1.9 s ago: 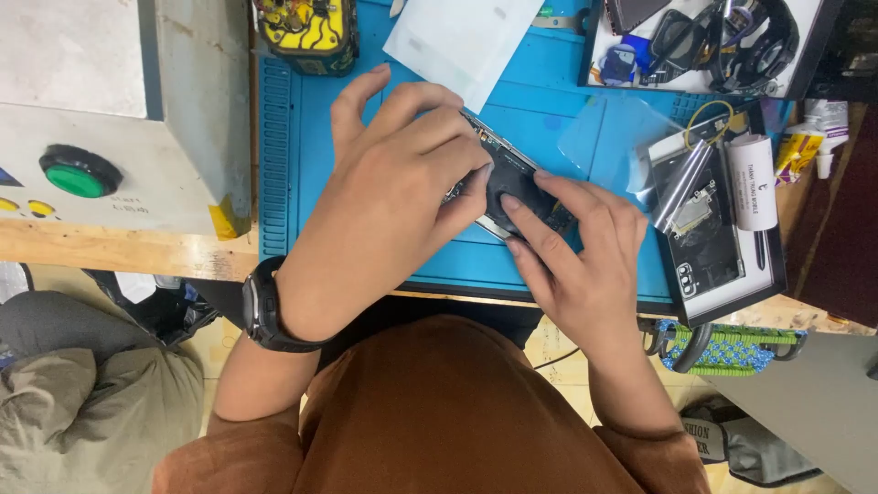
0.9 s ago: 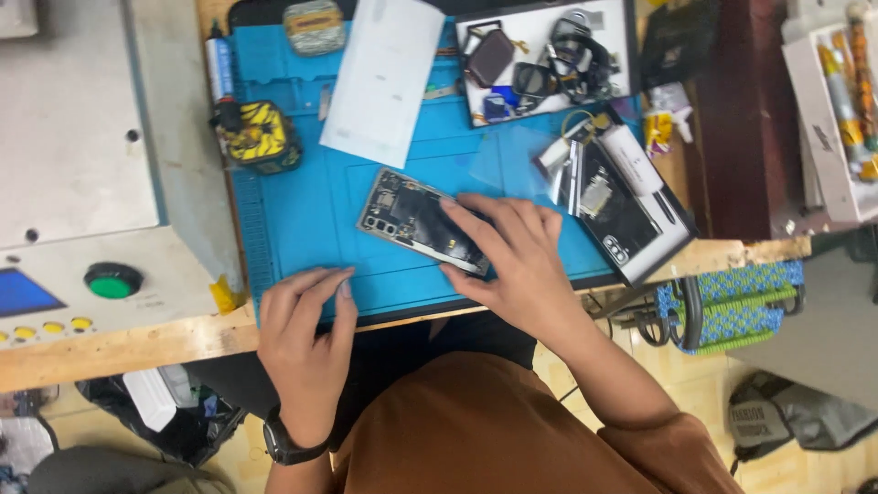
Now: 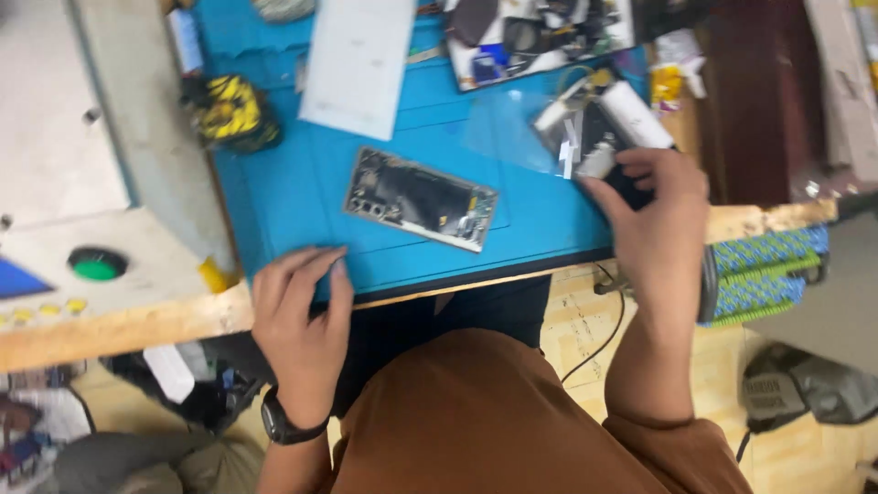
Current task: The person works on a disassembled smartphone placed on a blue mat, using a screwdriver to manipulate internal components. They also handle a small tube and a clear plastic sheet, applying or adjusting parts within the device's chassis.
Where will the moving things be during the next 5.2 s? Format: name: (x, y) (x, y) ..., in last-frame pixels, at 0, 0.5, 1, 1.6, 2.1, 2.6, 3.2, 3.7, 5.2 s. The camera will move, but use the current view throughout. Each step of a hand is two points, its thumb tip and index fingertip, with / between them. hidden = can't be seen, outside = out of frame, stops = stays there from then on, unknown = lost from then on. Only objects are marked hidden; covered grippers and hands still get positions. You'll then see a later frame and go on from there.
small metal shield plate: (598, 161) (496, 204) (381, 252) (380, 219) (377, 184) (372, 173) (392, 236) (394, 260) (377, 185)
left hand: (339, 263)/(344, 251) (383, 313)/(386, 297) (358, 266)/(363, 272) (359, 238)/(360, 238) (335, 239)/(322, 227) (333, 233)/(321, 224) (348, 243)/(352, 230) (372, 249)/(340, 214) (343, 245)/(347, 226)
right hand: (586, 179)/(620, 161) (589, 221)/(590, 244) (387, 284)/(382, 248) (380, 243)/(374, 213) (370, 197)/(369, 177) (368, 184)/(366, 167) (400, 262)/(414, 221) (405, 292)/(396, 256) (371, 202)/(365, 175)

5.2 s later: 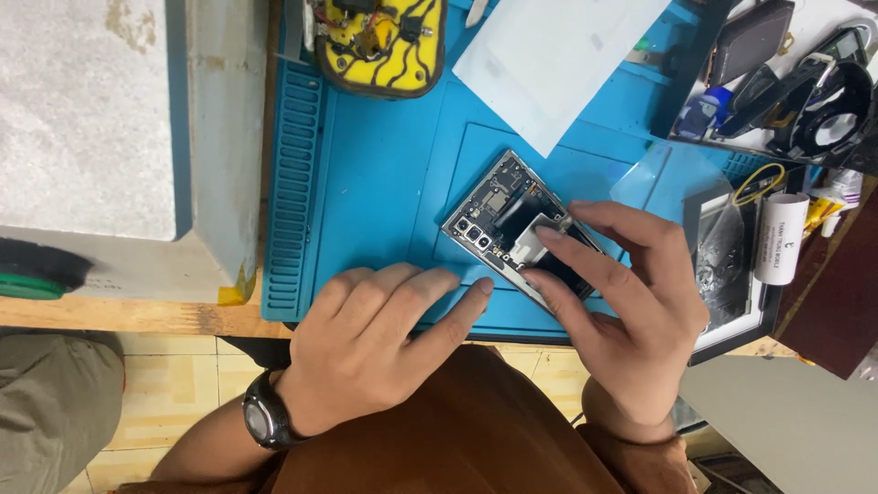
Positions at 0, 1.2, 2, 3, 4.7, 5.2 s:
small metal shield plate: (536, 239) (520, 223) (520, 219) (518, 223) hidden (539, 231)
left hand: (465, 307)/(485, 288) (494, 299)/(524, 284) (488, 298)/(520, 273) (488, 297)/(519, 273) (491, 296)/(537, 281) (501, 302)/(529, 279)
right hand: (528, 266)/(548, 237) (525, 261)/(533, 226) (513, 247)/(522, 213) (512, 250)/(545, 199) outside/(535, 458) (537, 288)/(547, 245)

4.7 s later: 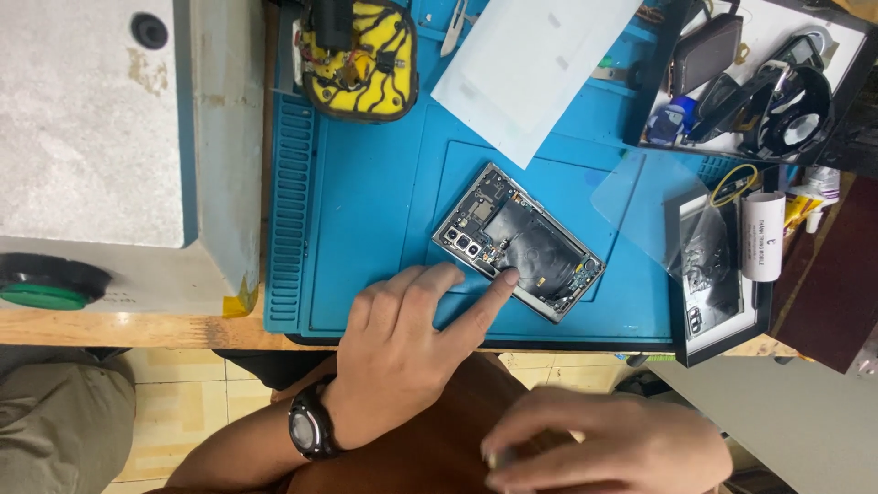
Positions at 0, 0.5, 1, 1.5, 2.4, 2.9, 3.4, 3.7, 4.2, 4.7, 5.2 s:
opened smartphone chassis: (519, 242) (519, 242) (519, 242) (519, 242) (540, 284) (538, 302) (522, 285) (491, 257) (494, 236) stops
small metal shield plate: hidden (517, 231) (570, 221) (610, 184) stops
orange patterned screwdriver: hidden hidden hidden outside outside outside outside (852, 349) (658, 170) (629, 179) (626, 211)
left hand: (467, 292)/(508, 274) (478, 298)/(502, 273) (493, 292)/(525, 275) (483, 338)/(525, 304) (589, 324)/(654, 319) (569, 370)/(658, 378) (556, 406)/(577, 379) (552, 369)/(549, 290) (536, 318)/(535, 249) (532, 314)/(532, 248) (545, 320)/(540, 258)
right hand: (548, 483)/(509, 445) (507, 279)/(514, 238) (585, 263)/(602, 225) outside outside outside outside (758, 301)/outside (594, 167)/(762, 148) (557, 169)/(691, 178) (548, 188)/(690, 211)

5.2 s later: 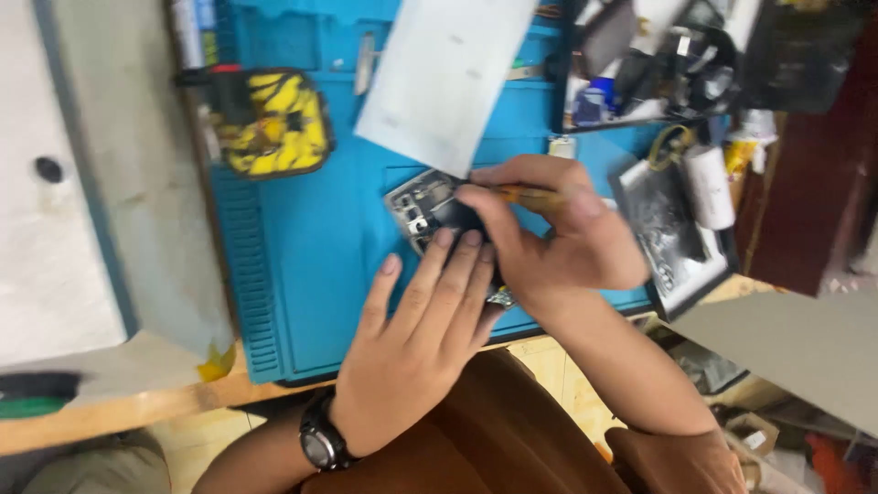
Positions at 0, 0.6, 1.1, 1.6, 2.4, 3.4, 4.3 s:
opened smartphone chassis: (450, 236) (450, 236) (450, 236) (450, 236) (450, 236) (450, 236) (444, 277)
small metal shield plate: (561, 147) (561, 147) (561, 147) (561, 147) (561, 147) (561, 147) (537, 168)
orange patterned screwdriver: (528, 199) (525, 218) (515, 216) (511, 215) (565, 156) outside (607, 144)
left hand: (506, 309)/(485, 253) (504, 322)/(486, 271) (496, 317)/(485, 264) (497, 318)/(482, 262) (495, 313)/(482, 258) (457, 332)/(463, 307) (441, 348)/(526, 282)
right hand: (468, 189)/(567, 191) (489, 246)/(530, 218) (517, 235)/(555, 209) (485, 221)/(556, 195) (514, 168)/(692, 115) (834, 282)/(785, 280) (542, 204)/(601, 224)

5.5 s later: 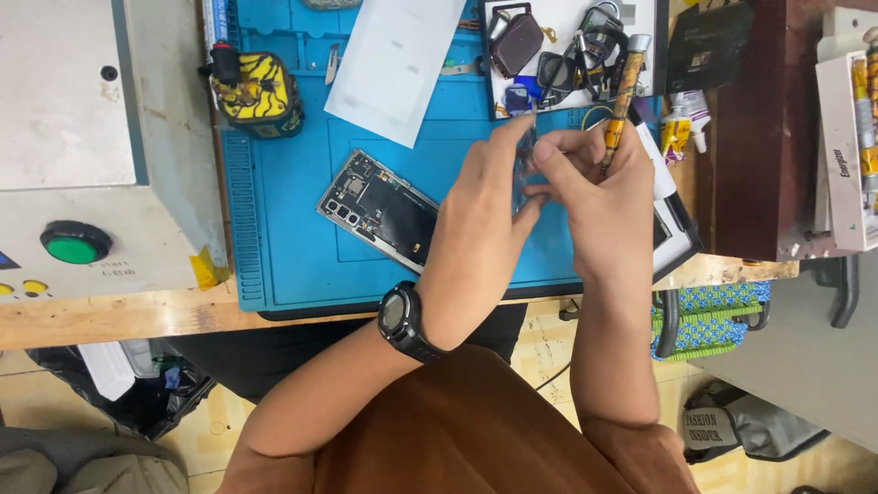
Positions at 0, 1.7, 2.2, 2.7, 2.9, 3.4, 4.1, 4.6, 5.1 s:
small metal shield plate: (524, 162) (486, 239) (454, 233) (427, 229) (417, 227) (370, 266) (361, 235) (367, 242) (358, 227)
orange patterned screwdriver: (623, 103) (581, 210) (549, 205) (520, 200) (509, 199) (469, 301) (486, 158) stops
white foam food container: (107, 369) (107, 369) (107, 369) (90, 375) (73, 383) (59, 367) (59, 367) (59, 367) hidden
left hand: (538, 196)/(531, 123) (31, 464)/(41, 425) (57, 369)/(47, 365) (165, 392)/(152, 376) (156, 389)/(138, 378) (348, 318)/(336, 266) (346, 260)/(353, 233) (356, 264)/(362, 263) (341, 252)/(350, 243)
right hand: (544, 143)/(590, 162) (488, 253)/(554, 274) unknown

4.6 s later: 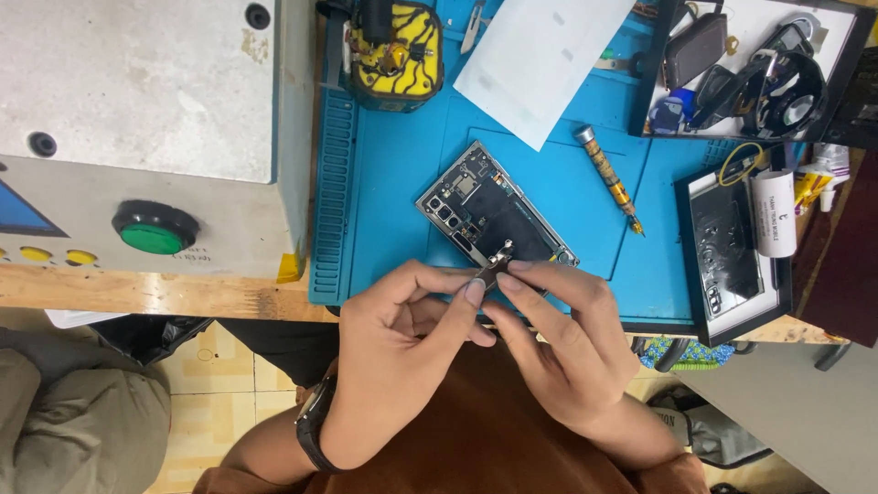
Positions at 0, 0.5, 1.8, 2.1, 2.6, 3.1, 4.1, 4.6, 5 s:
small metal shield plate: (494, 268) (486, 248) (482, 283) (492, 277) (484, 222) (489, 192) (477, 193) stops
left hand: (478, 294)/(481, 289) (468, 278)/(471, 264) (481, 303)/(477, 275) (497, 300)/(475, 279) (471, 265)/(464, 251) (507, 290)/(500, 253) (484, 274)/(497, 247) (489, 277)/(497, 246) (479, 263)/(497, 242)
right hand: (490, 306)/(510, 283) (481, 281)/(494, 251) (537, 317)/(510, 299) (514, 292)/(510, 275) (513, 234)/(489, 217) (514, 191)/(489, 188) (499, 198)/(472, 192) (490, 194)/(472, 189) (490, 193)/(473, 186)

